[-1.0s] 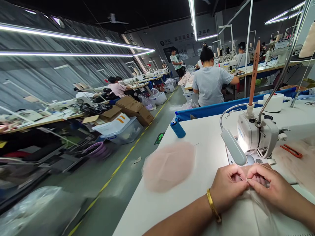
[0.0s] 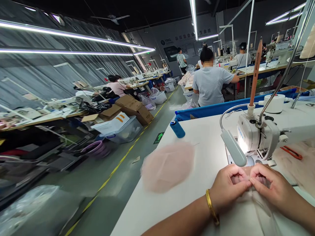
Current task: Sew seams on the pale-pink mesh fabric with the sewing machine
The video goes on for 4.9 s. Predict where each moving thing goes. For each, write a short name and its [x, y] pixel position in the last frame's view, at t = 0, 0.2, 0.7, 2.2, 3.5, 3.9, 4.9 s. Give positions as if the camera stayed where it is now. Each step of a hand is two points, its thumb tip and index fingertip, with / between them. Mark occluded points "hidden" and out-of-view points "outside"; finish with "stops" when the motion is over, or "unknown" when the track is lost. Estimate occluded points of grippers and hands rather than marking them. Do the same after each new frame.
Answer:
pale-pink mesh fabric piece: [252, 198] [251, 196] [251, 195] [253, 181] [251, 168] [249, 166] [251, 176]
left hand: [253, 186]/[246, 185] [253, 184]/[245, 183] [256, 184]/[246, 183] [248, 182]/[248, 178] unknown
right hand: [251, 177]/[256, 186] [250, 177]/[256, 186] [247, 177]/[252, 184] [256, 173]/[248, 173] [262, 166]/[253, 167] [260, 165]/[251, 168] [258, 189]/[262, 187]

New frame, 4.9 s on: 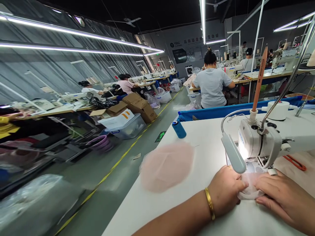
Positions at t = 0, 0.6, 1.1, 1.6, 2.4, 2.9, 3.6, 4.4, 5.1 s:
pale-pink mesh fabric piece: [250, 184] [249, 177] [251, 183] [250, 180] [249, 180] [249, 174] [247, 172] [247, 181] [251, 184]
left hand: [243, 190]/[243, 190] [244, 176]/[247, 180] [245, 195]/[249, 198] [242, 187]/[243, 189] [241, 182]/[242, 187] [241, 176]/[240, 181] [242, 178]/[242, 172] [241, 189]/[245, 192] [249, 199]/[250, 196]
right hand: [257, 198]/[262, 197] [259, 175]/[249, 175] [258, 195]/[260, 203] [262, 185]/[251, 185] [264, 183]/[250, 180] [263, 177]/[251, 172] [260, 177]/[250, 170] [262, 187]/[251, 187] [263, 191]/[255, 195]

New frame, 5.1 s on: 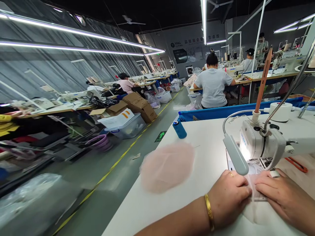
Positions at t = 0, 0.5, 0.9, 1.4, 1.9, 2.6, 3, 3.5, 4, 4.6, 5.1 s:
pale-pink mesh fabric piece: [253, 186] [253, 183] [250, 172] [250, 175] [253, 176] [254, 178] [253, 180] [252, 178] [250, 171] [252, 174] [251, 182]
left hand: [250, 201]/[251, 198] [246, 192]/[249, 188] [254, 193]/[248, 176] [253, 181]/[248, 178] [251, 182]/[248, 178] [246, 181]/[246, 179] [248, 197]/[251, 200] [244, 187]/[246, 190] [242, 176]/[244, 179] [249, 181]/[247, 186] [245, 195]/[248, 198]
right hand: [264, 193]/[256, 196] [260, 194]/[252, 180] [260, 176]/[254, 175] [256, 181]/[250, 183] [259, 178]/[255, 181] [259, 179]/[252, 182] [256, 202]/[264, 208] [258, 188]/[258, 193] [257, 177]/[251, 178] [258, 183]/[254, 188] [259, 194]/[253, 196]

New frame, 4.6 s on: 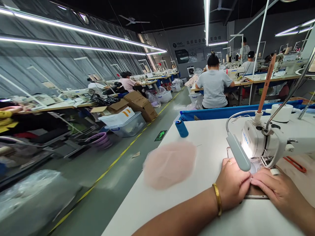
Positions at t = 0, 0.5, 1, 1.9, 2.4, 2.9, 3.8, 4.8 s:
pale-pink mesh fabric piece: [253, 172] [251, 180] [250, 176] [241, 196] [226, 201] [236, 199] [245, 194] [248, 200]
left hand: [249, 179]/[248, 184] [246, 193]/[248, 196] [243, 179]/[244, 183] [239, 190]/[234, 195] [225, 179]/[219, 174] [234, 180]/[235, 174] [250, 183]/[249, 188] [248, 192]/[244, 183]
right hand: [258, 181]/[254, 186] [259, 191]/[253, 194] [261, 180]/[250, 180] [252, 197]/[240, 187] [246, 196]/[235, 200] [256, 195]/[250, 203] [248, 180]/[249, 186] [252, 184]/[254, 195]

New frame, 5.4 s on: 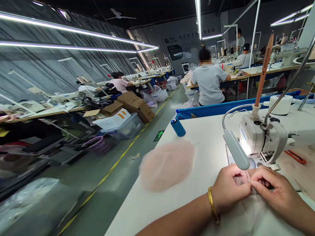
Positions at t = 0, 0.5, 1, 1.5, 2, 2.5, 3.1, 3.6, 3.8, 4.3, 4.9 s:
pale-pink mesh fabric piece: [250, 200] [250, 200] [250, 199] [250, 197] [248, 190] [251, 187] [250, 183] [250, 178] [249, 179] [246, 170] [246, 170]
left hand: [251, 189]/[244, 188] [252, 188]/[247, 185] [252, 189]/[247, 181] [251, 185]/[247, 184] [243, 177]/[243, 171] [246, 179]/[244, 186] [244, 176]/[244, 179] [255, 192]/[246, 180] [247, 198]/[244, 191] [240, 172]/[245, 178] [241, 170]/[248, 172]
right hand: [252, 180]/[256, 191] [253, 180]/[256, 190] [253, 181]/[255, 191] [254, 179]/[257, 190] [251, 174]/[255, 179] [254, 174]/[249, 178] [258, 173]/[249, 170] [261, 175]/[249, 167] [259, 181]/[252, 183] [256, 170]/[250, 170] [256, 172]/[250, 174]

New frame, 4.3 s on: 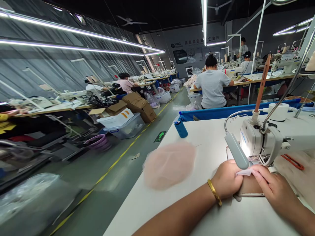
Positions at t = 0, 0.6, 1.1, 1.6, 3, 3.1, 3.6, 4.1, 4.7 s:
pale-pink mesh fabric piece: [245, 172] [245, 173] [245, 171] [247, 173] [248, 169] [249, 169] [246, 170] [250, 181] [250, 179]
left hand: [240, 175]/[244, 181] [240, 173]/[247, 175] [239, 168]/[247, 171] [240, 171]/[247, 176] [245, 174]/[243, 177] [244, 175]/[241, 177] [247, 176]/[242, 178] [241, 190]/[245, 195] [242, 186]/[244, 192]
right hand: [255, 172]/[249, 173] [255, 175]/[249, 177] [256, 173]/[251, 175] [256, 173]/[247, 170] [256, 168]/[249, 170] [256, 167]/[249, 170] [256, 169]/[249, 169] [257, 192]/[261, 201] [257, 187]/[255, 192]

